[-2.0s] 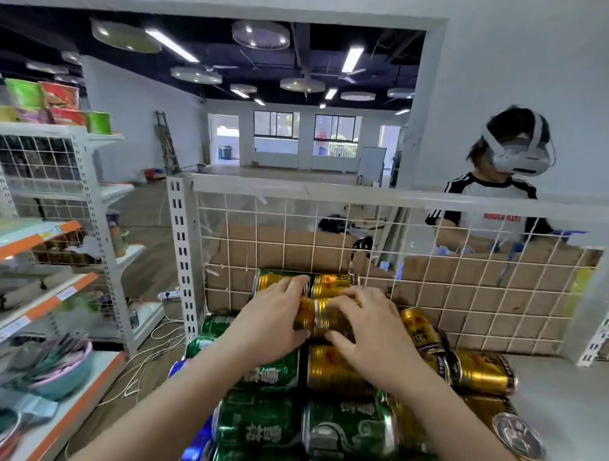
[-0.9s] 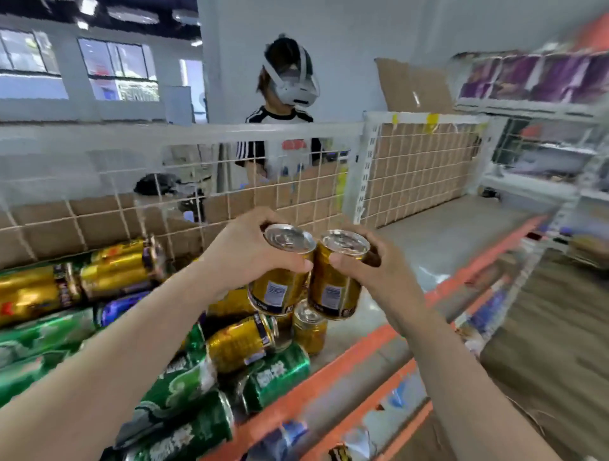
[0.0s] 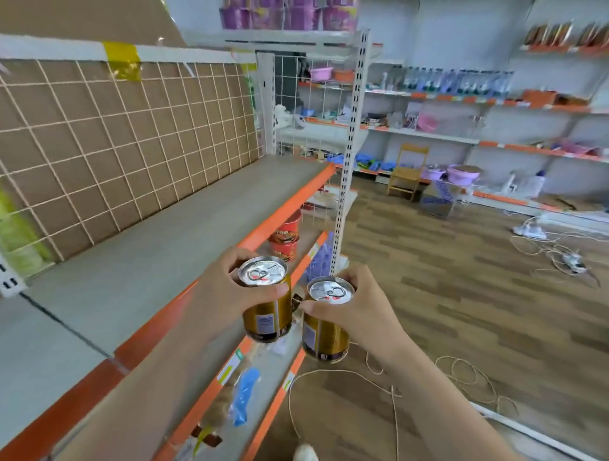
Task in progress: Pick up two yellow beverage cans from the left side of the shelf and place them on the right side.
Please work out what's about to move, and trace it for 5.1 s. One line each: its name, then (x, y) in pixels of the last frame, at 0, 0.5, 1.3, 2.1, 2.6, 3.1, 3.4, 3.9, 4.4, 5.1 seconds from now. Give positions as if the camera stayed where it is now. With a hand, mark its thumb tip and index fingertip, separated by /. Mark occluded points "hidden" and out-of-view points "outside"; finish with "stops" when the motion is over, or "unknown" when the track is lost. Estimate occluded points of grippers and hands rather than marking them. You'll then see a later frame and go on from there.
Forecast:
yellow beverage can: (265, 298) (304, 183) (281, 158) (266, 156) (257, 155) stops
yellow beverage can: (327, 318) (340, 193) (294, 158) (275, 150) (270, 147) stops
left hand: (289, 300)/(269, 265) (321, 172)/(307, 160) (295, 149)/(285, 144) (276, 148)/(263, 142) (263, 147)/(257, 142) (266, 148)/(256, 136) (271, 159)/(258, 153) (275, 206)/(251, 204) (254, 351)/(216, 382) unknown
right hand: (301, 305)/(332, 281) (328, 177)/(344, 168) (288, 144)/(288, 140) (275, 142)/(271, 139) (270, 139)/(269, 135) (275, 146)/(274, 130) (284, 160)/(278, 151) (282, 186)/(264, 180) (241, 291)/(211, 286) outside

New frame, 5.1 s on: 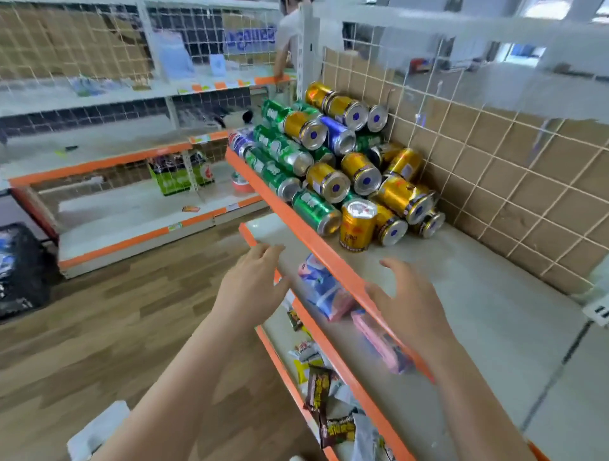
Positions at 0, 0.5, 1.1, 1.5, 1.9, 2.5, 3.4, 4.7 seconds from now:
yellow beverage can: (358, 224) (358, 224) (359, 217) (362, 219) (520, 336) hidden hidden hidden
yellow beverage can: (404, 199) (397, 192) (406, 195) (437, 216) outside hidden hidden hidden
left hand: (292, 270)/(283, 238) (372, 198)/(378, 174) (365, 230)/(369, 209) (379, 229)/(379, 203) (572, 351)/(540, 307) unknown
right hand: (366, 283)/(378, 259) (386, 193)/(402, 179) (386, 197)/(411, 178) (423, 197)/(451, 192) outside unknown

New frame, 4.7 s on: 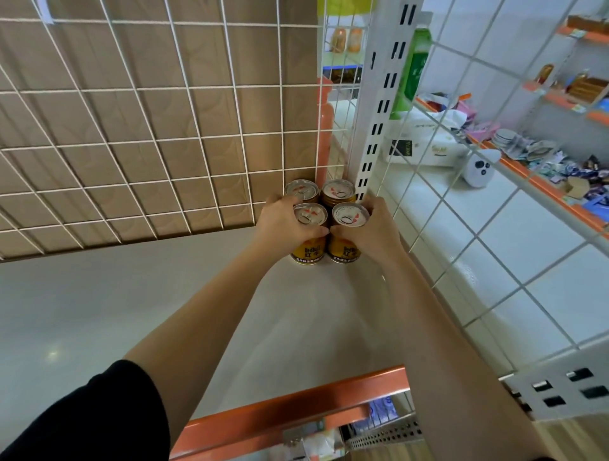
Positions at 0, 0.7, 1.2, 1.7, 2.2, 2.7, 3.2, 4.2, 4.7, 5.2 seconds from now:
left hand: (330, 229)/(306, 198) (315, 243)/(282, 206) (77, 351)/(45, 310) outside outside outside outside outside outside outside
right hand: (329, 226)/(359, 203) (313, 236)/(332, 190) (128, 350)/(143, 294) outside outside outside outside outside outside outside

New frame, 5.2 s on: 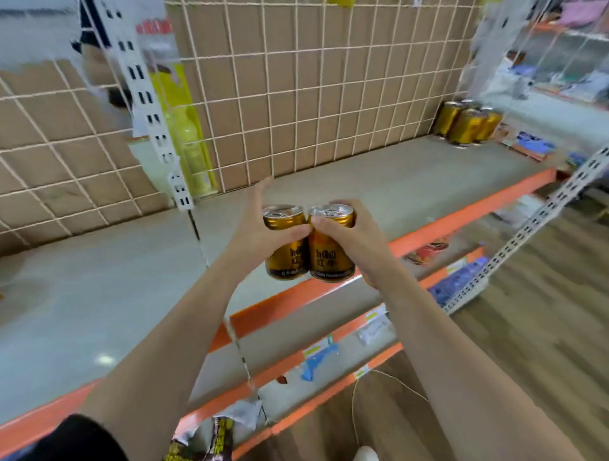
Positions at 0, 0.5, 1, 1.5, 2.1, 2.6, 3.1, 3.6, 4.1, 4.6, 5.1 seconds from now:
yellow beverage can: (286, 241) (459, 207) (493, 153) (491, 137) (485, 138) stops
yellow beverage can: (332, 242) (507, 209) (534, 160) (515, 136) (504, 134) stops
left hand: (311, 228)/(279, 179) (492, 198)/(464, 170) (516, 148)/(499, 125) (511, 132)/(495, 119) (507, 132)/(474, 117) (506, 129)/(478, 120) (458, 154)/(432, 133) (349, 239)/(312, 230) (186, 372)/(124, 390) outside outside
right hand: (311, 218)/(325, 203) (502, 187)/(516, 179) (528, 149)/(536, 137) (517, 126)/(515, 115) (505, 127)/(500, 114) (509, 126)/(506, 107) (461, 152)/(451, 132) (370, 222)/(351, 196) (220, 319)/(187, 288) outside outside

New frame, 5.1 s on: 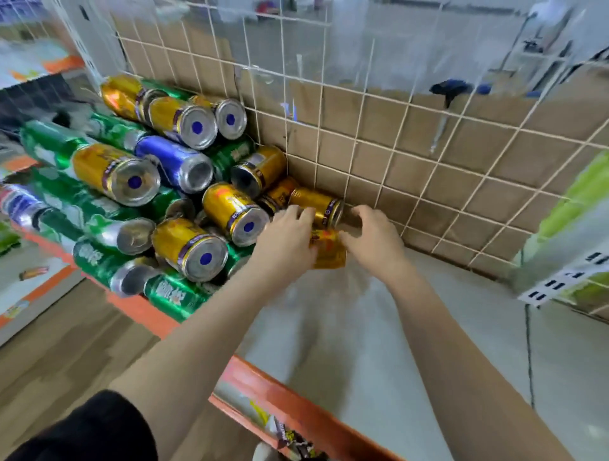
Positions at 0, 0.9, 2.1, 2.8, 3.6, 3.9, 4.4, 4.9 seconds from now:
yellow beverage can: (324, 249) (322, 263) (358, 295) outside hidden hidden hidden hidden
yellow beverage can: (316, 206) (309, 205) (415, 297) outside hidden hidden hidden hidden
left hand: (318, 240)/(311, 207) (347, 261)/(333, 238) (394, 268)/(356, 255) outside unknown
right hand: (339, 232)/(350, 210) (305, 223)/(312, 186) (394, 272)/(407, 256) outside unknown

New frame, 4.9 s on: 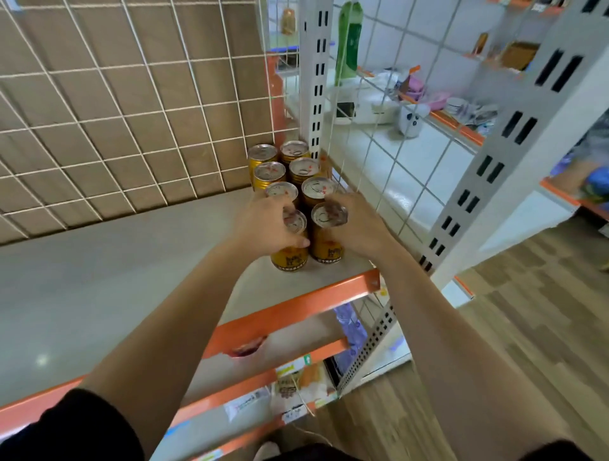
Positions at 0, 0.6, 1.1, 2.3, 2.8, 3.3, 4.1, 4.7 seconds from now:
yellow beverage can: (289, 240) (297, 240) (302, 222) hidden hidden hidden hidden hidden
left hand: (309, 243)/(293, 213) (312, 239)/(293, 212) (247, 262)/(207, 208) unknown
right hand: (318, 229)/(321, 197) (327, 229)/(321, 202) (243, 247)/(241, 209) outside outside outside outside outside

